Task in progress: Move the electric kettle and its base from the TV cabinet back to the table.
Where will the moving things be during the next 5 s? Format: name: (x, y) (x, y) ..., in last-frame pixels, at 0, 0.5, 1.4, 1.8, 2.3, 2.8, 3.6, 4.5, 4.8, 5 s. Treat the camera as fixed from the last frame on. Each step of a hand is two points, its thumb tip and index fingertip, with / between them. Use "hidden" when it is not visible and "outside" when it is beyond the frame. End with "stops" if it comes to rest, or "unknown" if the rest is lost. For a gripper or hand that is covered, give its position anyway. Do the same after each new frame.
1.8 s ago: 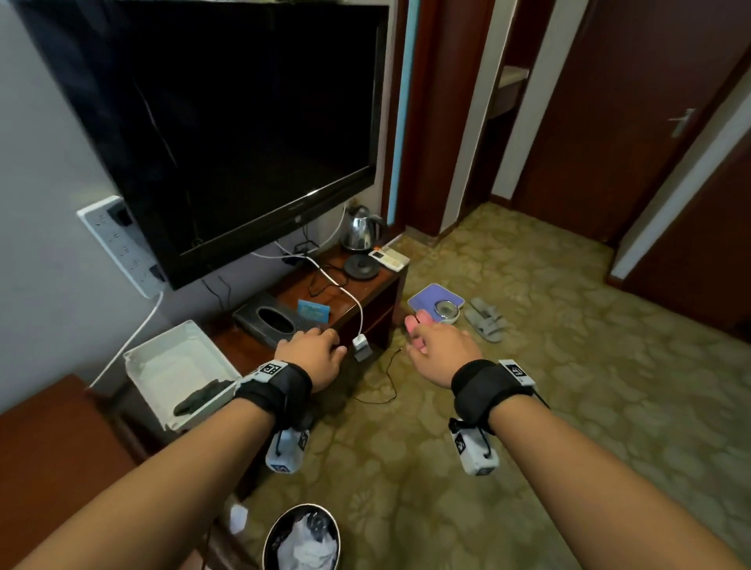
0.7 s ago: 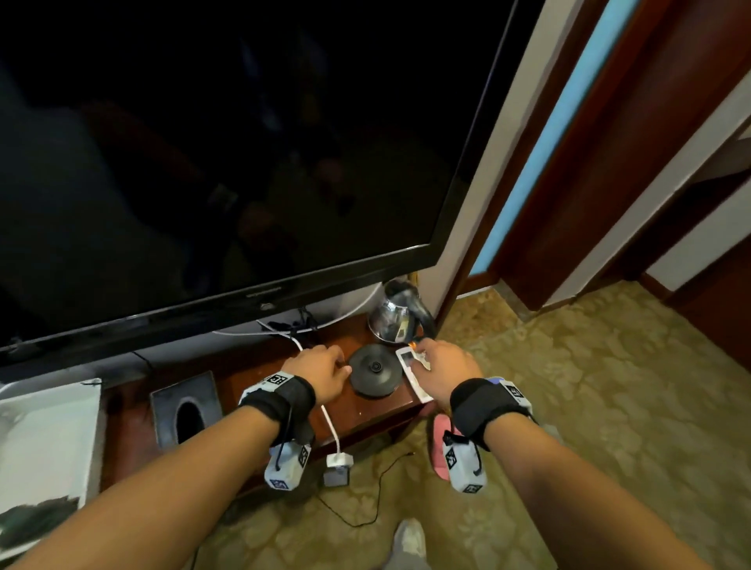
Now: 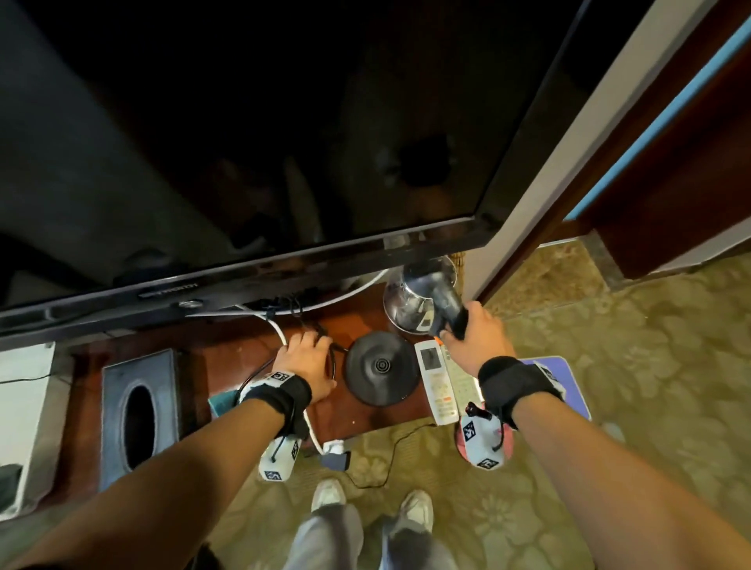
steel electric kettle: (420, 296) (420, 294) (439, 319) (424, 330) (296, 368) outside outside outside outside outside
round black kettle base: (381, 368) (381, 368) (362, 350) (340, 381) (125, 489) outside hidden outside outside outside
left hand: (338, 383)/(329, 338) (325, 372)/(327, 353) (327, 343)/(322, 354) (299, 369)/(296, 382) (35, 484)/(46, 506) outside unknown
right hand: (442, 333)/(460, 313) (447, 327)/(457, 316) (494, 360)/(494, 342) (494, 373)/(494, 352) (369, 427)/(370, 403) outside outside outside outside outside

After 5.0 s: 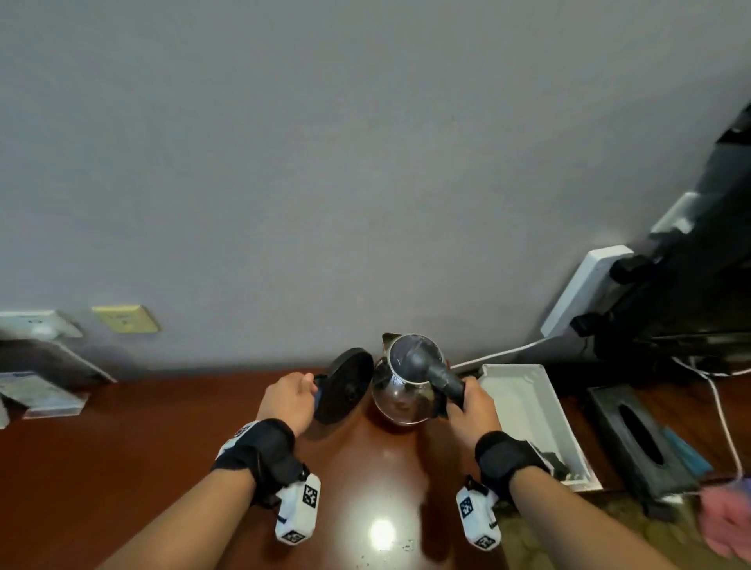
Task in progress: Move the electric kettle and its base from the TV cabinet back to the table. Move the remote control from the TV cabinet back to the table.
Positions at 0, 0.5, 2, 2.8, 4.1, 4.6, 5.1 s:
steel electric kettle: (412, 378) (425, 376) stops
round black kettle base: (344, 385) (358, 378) (354, 413) (357, 412) (351, 397) stops
left hand: (306, 377)/(309, 396) (324, 362)/(326, 380) (270, 383)/(271, 374) (297, 399)/(297, 371) (287, 386)/(285, 368) (397, 452)/(388, 434) outside
right hand: (451, 405)/(454, 394) (462, 402)/(466, 391) (366, 380)/(363, 372) (339, 430)/(360, 393) (349, 398)/(355, 378) (447, 471)/(452, 450) outside

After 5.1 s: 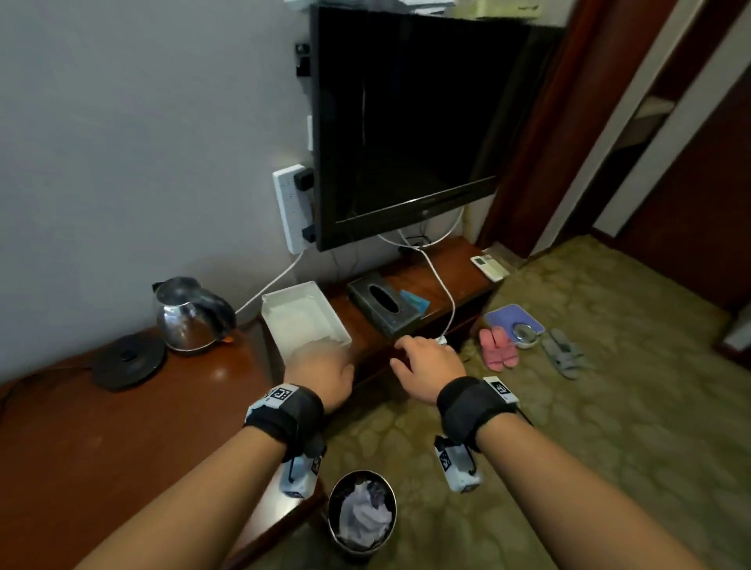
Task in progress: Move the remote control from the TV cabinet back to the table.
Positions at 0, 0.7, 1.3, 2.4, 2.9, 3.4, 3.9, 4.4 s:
white remote with display: (486, 269) (486, 269) (486, 269) (483, 264) (480, 266) (476, 238) (444, 259) (375, 364)
grey-beige TV remote: (496, 266) (496, 266) (496, 266) (493, 260) (494, 258) (487, 223) (458, 236) (394, 307)
left hand: (352, 363)/(345, 359) (532, 293)/(521, 292) (537, 254)/(527, 257) (500, 269)/(488, 262) (494, 272)/(484, 265) (497, 245)/(479, 235) (472, 261)/(451, 257) (419, 358)/(388, 360)
right hand: (391, 356)/(395, 343) (585, 298)/(584, 295) (571, 245)/(568, 244) (499, 269)/(495, 264) (500, 267)/(497, 260) (496, 232)/(488, 223) (473, 251)/(457, 235) (418, 323)/(392, 305)

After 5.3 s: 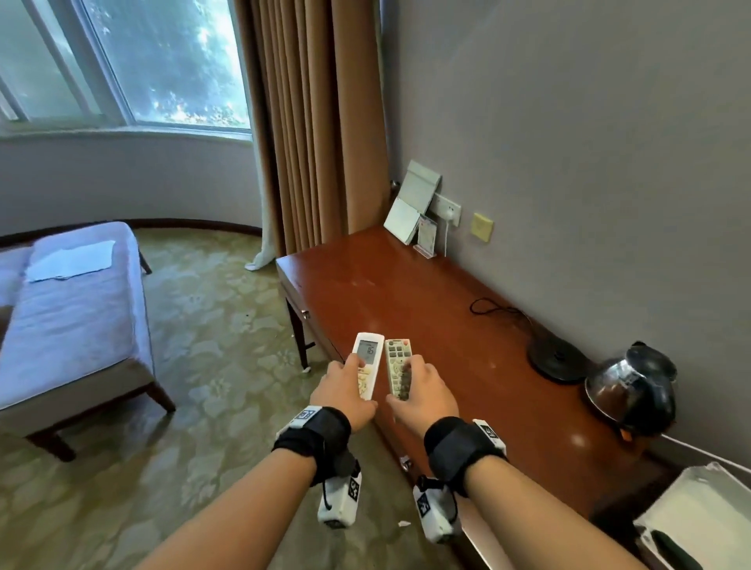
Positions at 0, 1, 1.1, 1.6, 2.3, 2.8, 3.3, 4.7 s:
white remote with display: (366, 363) (321, 222) (312, 215) (336, 201) (360, 219) (364, 220) (370, 218) (354, 195)
grey-beige TV remote: (399, 367) (341, 232) (336, 225) (356, 211) (369, 227) (370, 224) (375, 222) (361, 197)
left hand: (376, 400)/(363, 366) (325, 250)/(322, 235) (316, 242)/(315, 228) (333, 224)/(340, 214) (353, 237)/(360, 231) (361, 234)/(368, 232) (369, 231)/(376, 229) (378, 206)/(385, 208)
right hand: (386, 394)/(401, 369) (335, 248)/(348, 236) (330, 241)/(343, 231) (348, 225)/(363, 222) (360, 238)/(373, 239) (365, 237)/(374, 236) (373, 233)/(379, 233) (374, 206)/(383, 208)

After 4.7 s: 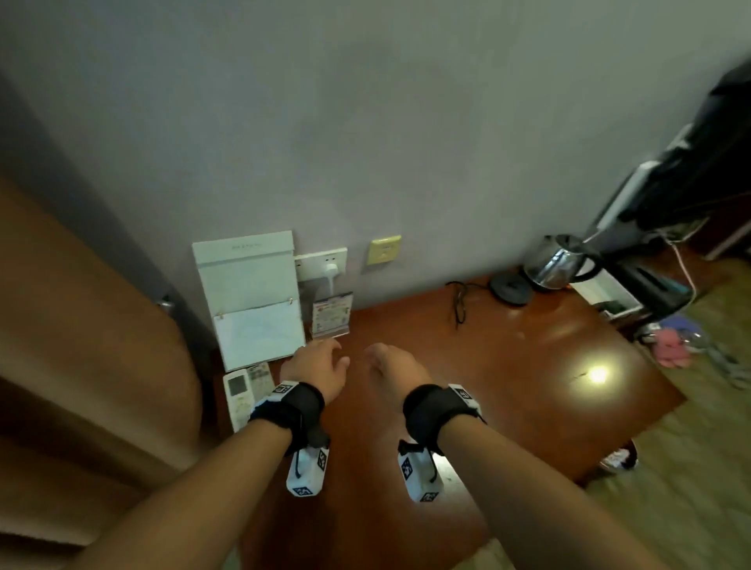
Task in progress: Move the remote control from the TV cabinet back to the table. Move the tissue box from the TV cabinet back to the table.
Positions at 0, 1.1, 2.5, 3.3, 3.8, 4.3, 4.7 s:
black leather tissue box: (649, 282) (649, 282) (649, 282) (651, 283) (645, 287) (686, 281) (706, 284)
left hand: (348, 357)/(340, 347) outside outside (671, 292)/(654, 292) (667, 294)/(651, 298) (687, 273)/(671, 281) (717, 296)/(698, 301)
right hand: (370, 365)/(366, 350) outside outside (684, 285)/(673, 279) (666, 288)/(666, 280) (711, 271)/(706, 261) (738, 275)/(731, 261)

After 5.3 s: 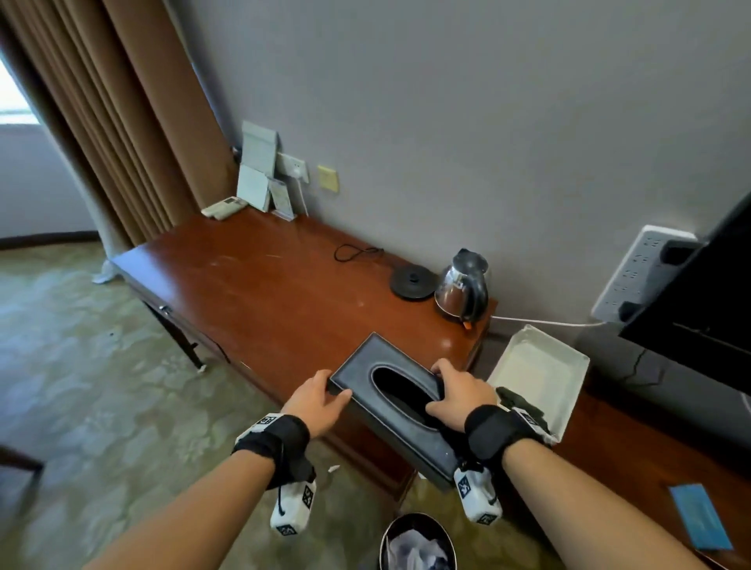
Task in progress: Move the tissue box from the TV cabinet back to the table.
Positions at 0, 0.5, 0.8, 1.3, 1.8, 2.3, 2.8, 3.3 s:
black leather tissue box: (401, 398) (329, 322) (315, 293) (280, 256) (262, 220) (249, 210) stops
left hand: (349, 389)/(331, 370) (296, 316)/(290, 310) (282, 289)/(280, 286) (257, 245)/(260, 252) (239, 214)/(244, 214) (235, 206)/(241, 207) stops
right hand: (426, 406)/(431, 373) (351, 318)/(348, 297) (336, 292)/(357, 279) (303, 266)/(331, 268) (281, 226)/(306, 231) (264, 220)/(286, 226) (268, 217)/(290, 223) (262, 210)/(288, 223)

